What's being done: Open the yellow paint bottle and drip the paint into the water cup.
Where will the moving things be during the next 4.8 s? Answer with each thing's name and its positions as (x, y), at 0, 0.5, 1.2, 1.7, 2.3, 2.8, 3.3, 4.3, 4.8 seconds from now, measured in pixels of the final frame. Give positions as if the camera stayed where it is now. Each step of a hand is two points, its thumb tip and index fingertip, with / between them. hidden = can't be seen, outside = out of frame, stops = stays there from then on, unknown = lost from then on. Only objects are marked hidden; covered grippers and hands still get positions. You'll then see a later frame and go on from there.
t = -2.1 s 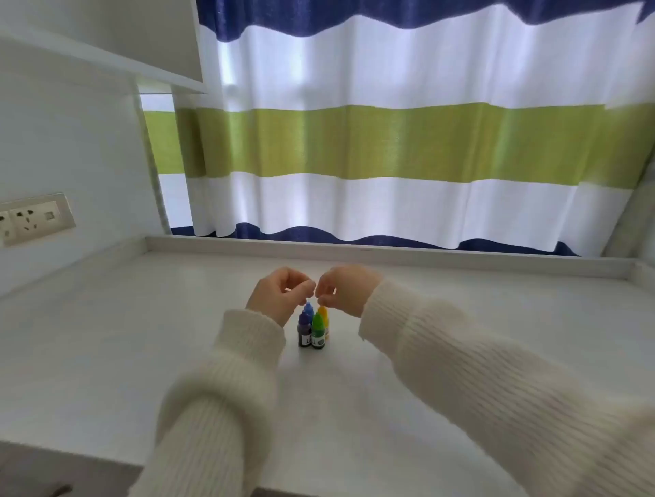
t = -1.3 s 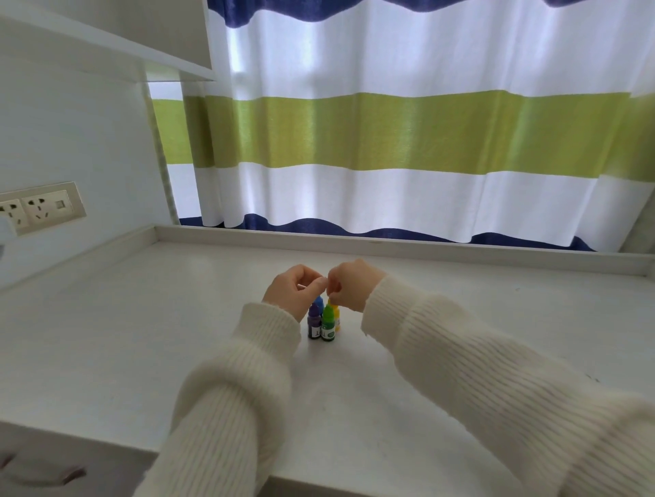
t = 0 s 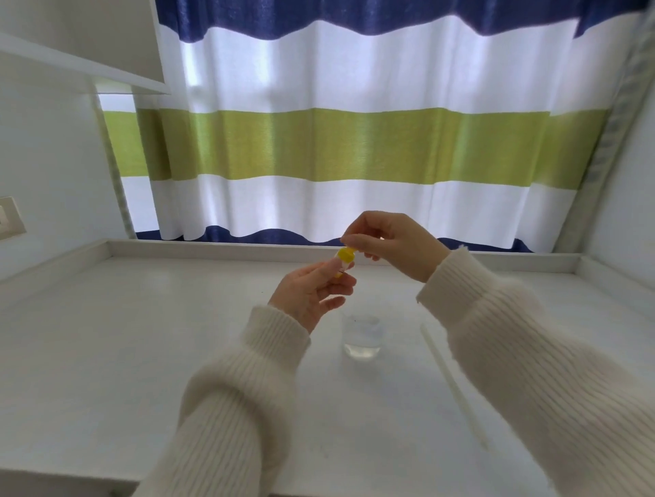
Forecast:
small yellow paint bottle: (345, 258) (340, 252) (337, 249) (342, 228) (358, 262) (357, 263) (357, 265) (353, 262) (355, 266)
yellow bottle cap: (349, 249) (355, 249) (360, 251) (388, 256) (385, 272) (384, 274) stops
left hand: (343, 261)/(351, 270) (338, 244)/(348, 253) (344, 243)/(350, 251) (349, 220)/(343, 237) (370, 256)/(354, 263) (366, 256)/(351, 263) (366, 257)/(355, 265) (361, 252)/(352, 263) (365, 259)/(357, 267)
right hand: (347, 239)/(345, 243) (352, 241)/(357, 256) (354, 255)/(353, 246) (383, 259)/(380, 257) (378, 274)/(379, 273) stops

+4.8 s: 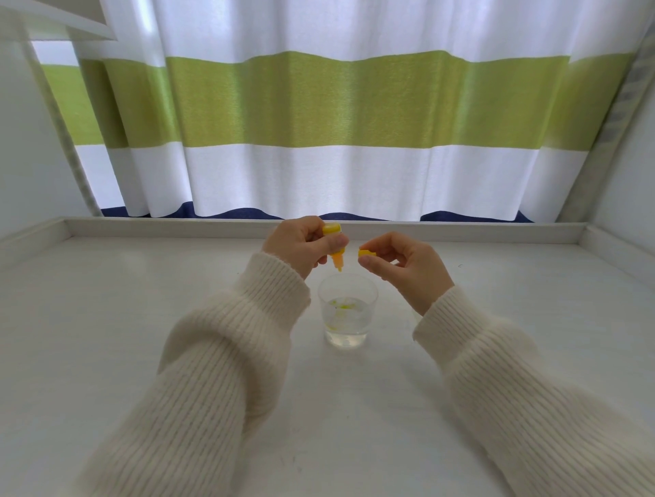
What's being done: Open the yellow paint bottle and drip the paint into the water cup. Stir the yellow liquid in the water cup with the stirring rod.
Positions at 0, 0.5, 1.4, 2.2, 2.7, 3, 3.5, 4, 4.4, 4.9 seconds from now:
small yellow paint bottle: (335, 244) (330, 242) (323, 247) (321, 259) (311, 249) (311, 240) (284, 300) (283, 323) (277, 316) (277, 316)
yellow bottle cap: (365, 253) (365, 253) (350, 235) (335, 242) (324, 226) (322, 227) (282, 278) (282, 301) (277, 309) (277, 309)
translucent stirring rod: (453, 383) (453, 383) (453, 383) (453, 383) (453, 383) (453, 383) (453, 383) (453, 383) (445, 370) (429, 283)
left hand: (348, 234)/(337, 244) (340, 231)/(335, 241) (334, 237)/(335, 243) (334, 245)/(324, 248) (316, 229)/(322, 240) (328, 237)/(325, 229) (290, 292)/(276, 282) (293, 315)/(275, 303) (300, 293)/(278, 270) (358, 325)/(319, 241)
right hand: (360, 256)/(363, 252) (359, 257)/(361, 251) (349, 238)/(344, 233) (324, 216)/(348, 252) (329, 219)/(319, 222) (326, 222)/(319, 220) (409, 264)/(404, 269) (422, 343)/(433, 320) (425, 342)/(420, 326) (429, 265)/(404, 262)

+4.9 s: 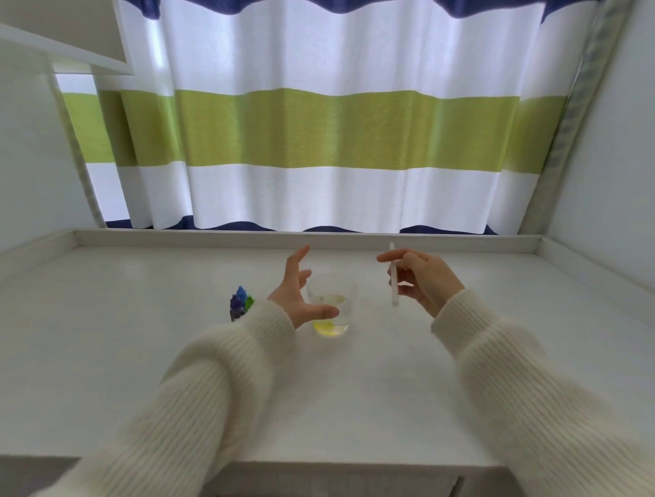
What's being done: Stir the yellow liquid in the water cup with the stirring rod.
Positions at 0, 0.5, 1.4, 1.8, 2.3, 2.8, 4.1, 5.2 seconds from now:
translucent stirring rod: (394, 275) (384, 217) (363, 226) (361, 231) (357, 237) (348, 243) (343, 266) (346, 272)
left hand: (341, 315)/(308, 246) (348, 320)/(316, 242) (345, 326)/(320, 245) (347, 330)/(326, 247) (347, 328)/(324, 251) (346, 326)/(325, 255) (319, 317)/(331, 259) (330, 327)/(331, 260)
right hand: (399, 265)/(378, 262) (366, 231)/(357, 235) (358, 226)/(347, 235) (356, 229)/(349, 224) (354, 232)/(349, 243) (343, 241)/(337, 249) (336, 262)/(335, 268) (339, 265)/(340, 273)

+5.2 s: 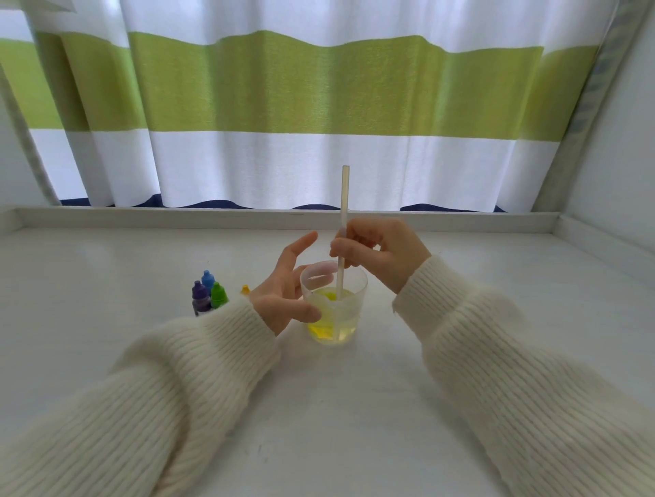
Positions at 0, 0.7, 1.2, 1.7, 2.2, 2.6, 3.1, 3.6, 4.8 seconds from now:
translucent stirring rod: (342, 246) (344, 239) (351, 241) (338, 238) (350, 237) (345, 241) (337, 239) (356, 239) (355, 238)
right hand: (332, 241)/(333, 252) (337, 233)/(336, 240) (342, 237)/(342, 249) (329, 238)/(324, 246) (343, 233)/(343, 242) (336, 241)/(336, 253) (328, 239)/(323, 245) (348, 234)/(349, 243) (347, 236)/(347, 244)

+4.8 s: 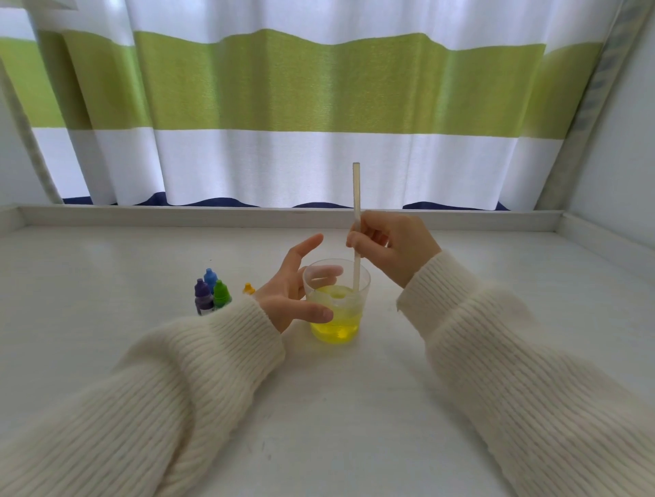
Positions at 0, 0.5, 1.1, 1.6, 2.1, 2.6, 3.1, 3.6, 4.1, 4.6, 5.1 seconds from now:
translucent stirring rod: (357, 236) (340, 238) (349, 234) (350, 233) (337, 235) (349, 233) (346, 233) (343, 232) (354, 232) (347, 237) (346, 232)
right hand: (349, 234)/(350, 242) (329, 239)/(327, 247) (343, 231)/(342, 236) (340, 233)/(340, 244) (327, 236)/(324, 243) (340, 234)/(342, 243) (335, 236)/(333, 248) (334, 231)/(329, 237) (346, 232)/(345, 242) (337, 235)/(333, 244) (338, 230)/(334, 234)

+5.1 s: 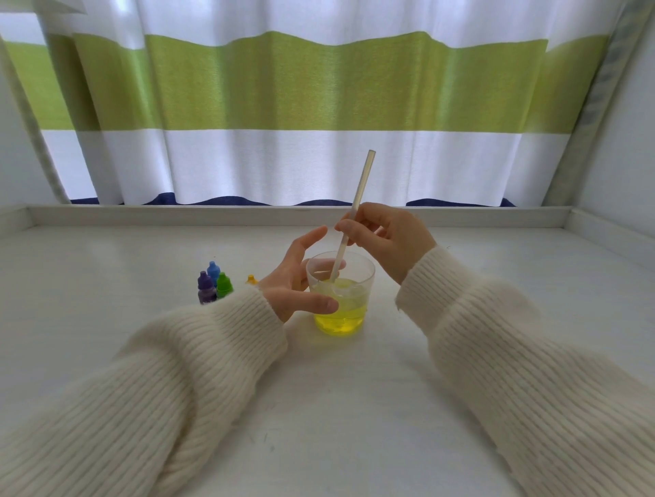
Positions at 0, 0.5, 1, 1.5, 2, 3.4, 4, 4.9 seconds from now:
right hand: (341, 220)/(337, 225) (348, 223)/(348, 233) (337, 225)/(332, 235) (344, 221)/(344, 227) (347, 224)/(347, 234) (348, 221)/(349, 233) (337, 226)/(332, 232) (346, 224)/(348, 237)

